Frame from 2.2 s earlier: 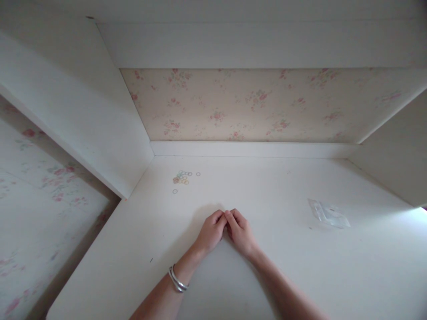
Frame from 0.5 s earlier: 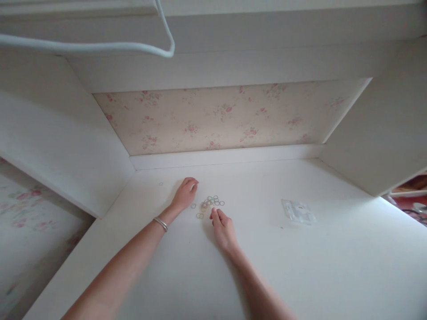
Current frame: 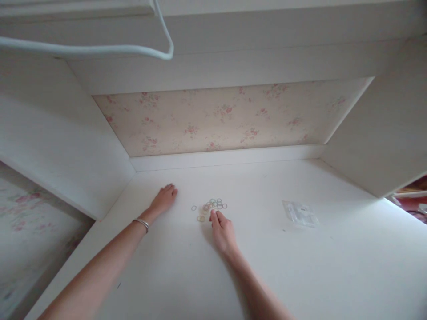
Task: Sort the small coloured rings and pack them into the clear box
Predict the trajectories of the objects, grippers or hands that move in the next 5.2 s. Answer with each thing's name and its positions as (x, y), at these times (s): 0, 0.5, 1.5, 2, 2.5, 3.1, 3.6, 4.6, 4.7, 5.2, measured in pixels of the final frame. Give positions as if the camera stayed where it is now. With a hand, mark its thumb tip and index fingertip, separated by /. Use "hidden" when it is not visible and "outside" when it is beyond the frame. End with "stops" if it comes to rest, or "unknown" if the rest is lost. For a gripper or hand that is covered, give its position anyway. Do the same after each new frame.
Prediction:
left hand: (177, 192)/(177, 188) (210, 211)/(212, 205) (197, 211)/(201, 211) (198, 219)/(202, 216) (205, 211)/(210, 207) (203, 213)/(208, 215) (200, 214)/(207, 216) (200, 240)/(204, 245) (199, 239)/(202, 243) (196, 234)/(198, 234)
right hand: (214, 212)/(210, 224) (213, 212)/(210, 224) (211, 213)/(210, 226) (241, 229)/(238, 228) (224, 213)/(218, 210) (219, 219)/(215, 220) (221, 218)/(216, 220) (224, 218)/(221, 218) (224, 218)/(221, 219) (219, 221)/(217, 216)

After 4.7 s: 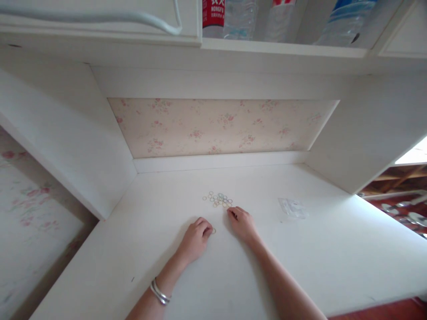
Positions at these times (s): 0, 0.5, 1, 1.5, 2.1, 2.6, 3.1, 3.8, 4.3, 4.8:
small yellow ring: hidden hidden hidden (226, 213) (222, 216) (211, 231) (211, 232) hidden hidden hidden
small yellow ring: hidden hidden hidden hidden hidden (227, 207) (227, 207) (229, 210) (223, 216) (211, 230)
left hand: (210, 229)/(213, 233) (207, 224)/(208, 226) (208, 224)/(209, 226) (209, 225)/(210, 227) (207, 221)/(207, 222) stops
right hand: (231, 212)/(227, 213) (226, 215)/(223, 211) (227, 215)/(224, 212) (228, 215)/(225, 217) (224, 219)/(222, 220) (215, 230)/(212, 233) (224, 218)/(221, 220) (231, 215)/(229, 214) (225, 220)/(222, 221) (216, 230)/(213, 233)

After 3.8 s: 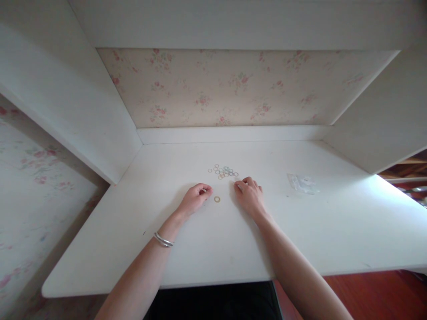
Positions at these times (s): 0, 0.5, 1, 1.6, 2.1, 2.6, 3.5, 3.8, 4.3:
small yellow ring: (236, 181) (229, 187) (216, 198) (216, 200) (217, 200) hidden hidden hidden hidden
small yellow ring: hidden hidden hidden hidden (220, 177) (221, 178) (217, 200) stops
left hand: (213, 190)/(212, 191) (213, 190)/(212, 191) (212, 190)/(212, 191) (213, 190)/(212, 191) (216, 186)/(216, 186) (219, 181)/(219, 183) (217, 200)/(218, 202) (216, 201)/(219, 203) (213, 195)/(215, 197)
right hand: (237, 186)/(234, 186) (231, 190)/(227, 191) (221, 199)/(218, 201) (220, 202)/(217, 203) (231, 190)/(227, 191) (236, 186)/(233, 187) stops

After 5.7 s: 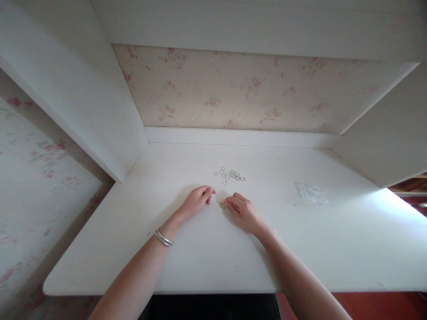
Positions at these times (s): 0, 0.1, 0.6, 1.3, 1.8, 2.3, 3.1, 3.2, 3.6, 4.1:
small pink ring: (225, 182) (225, 182) (225, 182) (225, 182) (225, 182) (224, 183) (226, 205) stops
left hand: (213, 189)/(216, 194) (210, 187)/(213, 193) (212, 187)/(212, 192) (211, 186)/(209, 189) (211, 189)/(211, 186) (207, 184)/(207, 189) (208, 185)/(209, 188) (209, 185)/(209, 188) stops
right hand: (228, 204)/(224, 206) (227, 205)/(223, 208) (226, 207)/(222, 209) (223, 208)/(219, 210) (229, 200)/(225, 202) (225, 185)/(224, 186) (230, 205)/(227, 207) (230, 206)/(227, 208) (231, 206)/(228, 208) (240, 197)/(236, 199)

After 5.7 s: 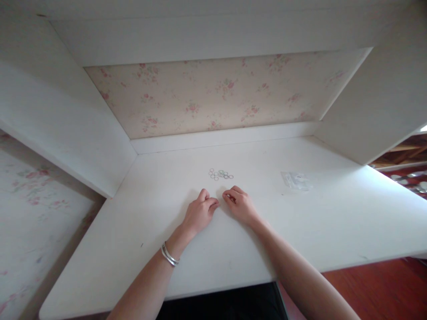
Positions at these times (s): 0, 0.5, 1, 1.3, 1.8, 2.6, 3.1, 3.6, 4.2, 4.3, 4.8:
small pink ring: (216, 179) (216, 179) (215, 181) (221, 191) (215, 205) (214, 206) (216, 206) (218, 205) hidden hidden hidden
small pink ring: hidden hidden hidden hidden hidden hidden hidden (211, 173) (206, 178) (203, 182) (209, 200)
left hand: (217, 204)/(219, 204) (200, 191)/(202, 191) (200, 192)/(202, 192) (201, 194)/(204, 194) (201, 194)/(204, 194) (202, 195)/(204, 195) (202, 195)/(204, 195) (206, 187)/(208, 186) (205, 180)/(206, 179) (202, 182)/(203, 184) (209, 199)/(211, 201)
right hand: (226, 196)/(223, 198) (225, 197)/(222, 200) (217, 187)/(216, 180) (222, 192)/(221, 194) (219, 205)/(217, 207) (218, 208)/(215, 209) (220, 205)/(218, 205) (229, 194)/(227, 197) stops

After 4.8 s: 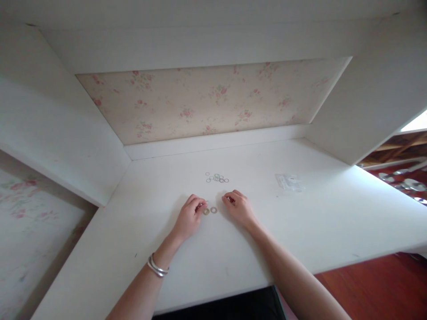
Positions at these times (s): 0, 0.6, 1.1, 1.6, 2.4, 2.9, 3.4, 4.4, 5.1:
small pink ring: (206, 205) (215, 211) (217, 213) (217, 212) (221, 218) (220, 208) (211, 209) (213, 211) hidden
small pink ring: (207, 174) (207, 174) (207, 174) (207, 174) (207, 174) (207, 174) (207, 174) (207, 175) (207, 203)
left hand: (205, 204)/(207, 206) (213, 208)/(215, 210) (199, 199)/(201, 199) (197, 199)/(198, 199) (196, 199)/(198, 199) (196, 199)/(198, 199) (196, 199)/(198, 199) (207, 177)/(209, 176) (207, 201)/(209, 202)
right hand: (226, 197)/(223, 200) (225, 198)/(223, 201) (224, 199)/(223, 201) (219, 210)/(218, 211) (223, 213)/(223, 217) (221, 208)/(221, 211) (216, 205)/(213, 209) (234, 184)/(231, 186) (236, 181)/(232, 183)

